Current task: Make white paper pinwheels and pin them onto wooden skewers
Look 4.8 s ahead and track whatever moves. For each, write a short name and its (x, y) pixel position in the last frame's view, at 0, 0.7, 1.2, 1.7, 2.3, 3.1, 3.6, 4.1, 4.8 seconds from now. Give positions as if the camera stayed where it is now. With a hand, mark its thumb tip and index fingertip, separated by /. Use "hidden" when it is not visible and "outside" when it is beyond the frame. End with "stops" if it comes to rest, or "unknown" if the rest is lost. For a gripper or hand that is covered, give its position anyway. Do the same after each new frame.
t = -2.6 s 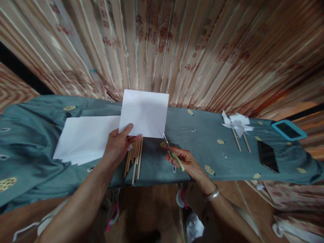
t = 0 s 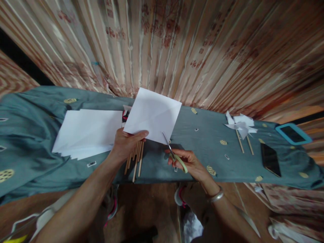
square white paper sheet: (153, 115) (153, 114) (158, 118) (160, 121) (162, 124) (162, 125) (153, 119) (171, 137) (178, 129)
scissors with pale green handles: (172, 153) (172, 152) (172, 151) (173, 152) (174, 152) (174, 152) (173, 156) (205, 134) (201, 133)
left hand: (150, 132)/(144, 133) (149, 132)/(144, 133) (153, 136)/(147, 135) (155, 138)/(150, 136) (156, 140)/(150, 140) (157, 141)/(150, 143) (151, 134)/(146, 134) (161, 151)/(159, 144) (157, 133)/(162, 134)
right hand: (173, 164)/(165, 153) (171, 165)/(165, 153) (171, 164)/(165, 152) (171, 162)/(168, 157) (171, 162)/(168, 160) (170, 162)/(168, 161) (175, 166)/(169, 160) (202, 139)/(194, 133) (190, 135)/(191, 133)

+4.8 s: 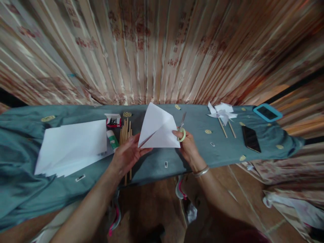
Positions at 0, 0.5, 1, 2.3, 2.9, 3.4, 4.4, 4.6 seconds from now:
square white paper sheet: (159, 128) (144, 129) (126, 120) (132, 121) (131, 121) (133, 121) (135, 121) (136, 120)
scissors with pale green handles: (181, 128) (168, 132) (156, 156) (157, 158) (156, 156) (156, 157) stops
left hand: (138, 136)/(144, 137) (136, 132)/(136, 127) (113, 126)/(116, 120) (119, 127)/(122, 119) (123, 127)/(124, 120) (132, 134)/(124, 119) (132, 132)/(129, 118) (133, 132)/(132, 119)
right hand: (172, 132)/(174, 130) (157, 138)/(161, 137) (155, 166)/(149, 161) (155, 169)/(150, 163) (154, 170)/(148, 162) (152, 171)/(148, 161) (153, 169)/(149, 159) (155, 170)/(150, 159)

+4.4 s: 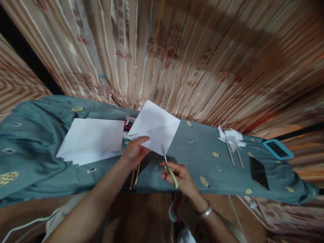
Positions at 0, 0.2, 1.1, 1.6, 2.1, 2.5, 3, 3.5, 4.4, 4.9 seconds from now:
square white paper sheet: (154, 128) (155, 128) (155, 128) (158, 130) (160, 133) (162, 135) (161, 136) (161, 137) (152, 132) (168, 160)
scissors with pale green handles: (168, 167) (169, 168) (168, 167) (168, 165) (169, 164) (169, 164) (168, 163) (168, 163) (187, 161) (190, 149)
left hand: (150, 138)/(149, 124) (151, 138)/(152, 126) (152, 138)/(152, 126) (154, 141)/(153, 128) (156, 144)/(155, 131) (157, 146)/(156, 132) (157, 146)/(157, 134) (157, 147)/(158, 135) (147, 141)/(148, 132) (160, 161)/(162, 156)
right hand: (163, 178)/(158, 167) (165, 180)/(160, 167) (164, 177)/(160, 168) (163, 175)/(160, 168) (163, 174)/(161, 168) (163, 175)/(162, 167) (162, 174)/(161, 169) (161, 173)/(162, 171) (184, 166)/(180, 163) (183, 158)/(183, 150)

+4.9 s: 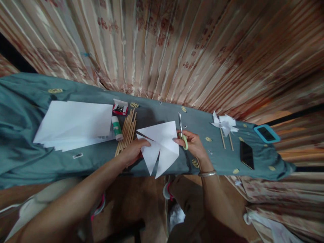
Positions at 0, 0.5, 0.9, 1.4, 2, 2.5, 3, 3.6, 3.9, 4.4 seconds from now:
square white paper sheet: (159, 144) (163, 127) (151, 131) (135, 113) (139, 115) (140, 114) (139, 113) (138, 112) (138, 112) (144, 117)
scissors with pale green handles: (182, 133) (181, 129) (173, 132) (157, 149) stops
left hand: (151, 145)/(153, 141) (147, 129)/(154, 126) (144, 128)/(142, 124) (125, 113)/(124, 107) (130, 116)/(130, 111) (129, 115)/(131, 110) (128, 114)/(129, 109) (127, 113)/(129, 108) (126, 114)/(129, 109) (133, 118)/(136, 116)
right hand: (174, 142)/(175, 134) (171, 132)/(173, 130) (162, 137)/(165, 134) (155, 155)/(149, 154) (153, 155)/(148, 155) (152, 157)/(148, 155) (150, 159)/(148, 154) stops

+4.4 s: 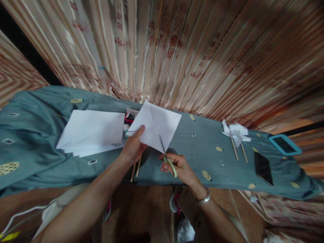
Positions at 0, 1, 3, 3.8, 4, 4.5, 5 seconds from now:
square white paper sheet: (155, 126) (159, 129) (170, 157) (171, 141) (174, 138) (158, 137) (148, 122)
scissors with pale green handles: (166, 157) (167, 157) (192, 142) (191, 141) (195, 139) (185, 140) (169, 165)
left hand: (145, 126)/(148, 124) (148, 129)/(151, 127) (163, 146)/(163, 144) (158, 137)/(164, 133) (158, 136)/(165, 136) (149, 132)/(151, 129) (137, 119)/(142, 114)
right hand: (161, 167)/(159, 161) (160, 167)/(164, 166) (184, 149)/(183, 143) (183, 139)/(182, 139) (186, 137)/(185, 137) (177, 142)/(175, 146) (168, 170)/(159, 169)

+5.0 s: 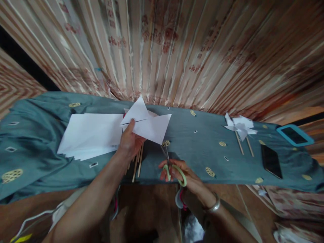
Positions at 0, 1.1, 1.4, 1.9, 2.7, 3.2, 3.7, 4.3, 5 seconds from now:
square white paper sheet: (146, 122) (150, 125) (151, 125) (152, 125) (159, 125) stops
left hand: (134, 119)/(139, 114) (139, 121)/(144, 120) (140, 121)/(144, 121) (140, 122)/(146, 119) (147, 120)/(148, 120) stops
right hand: (168, 169)/(159, 169) (164, 172)/(157, 166) (164, 172)/(158, 166) (164, 173)/(159, 166) (169, 178)/(163, 165) (167, 176)/(162, 167) (165, 176)/(163, 166) (165, 174)/(162, 166) (163, 172)/(161, 165)

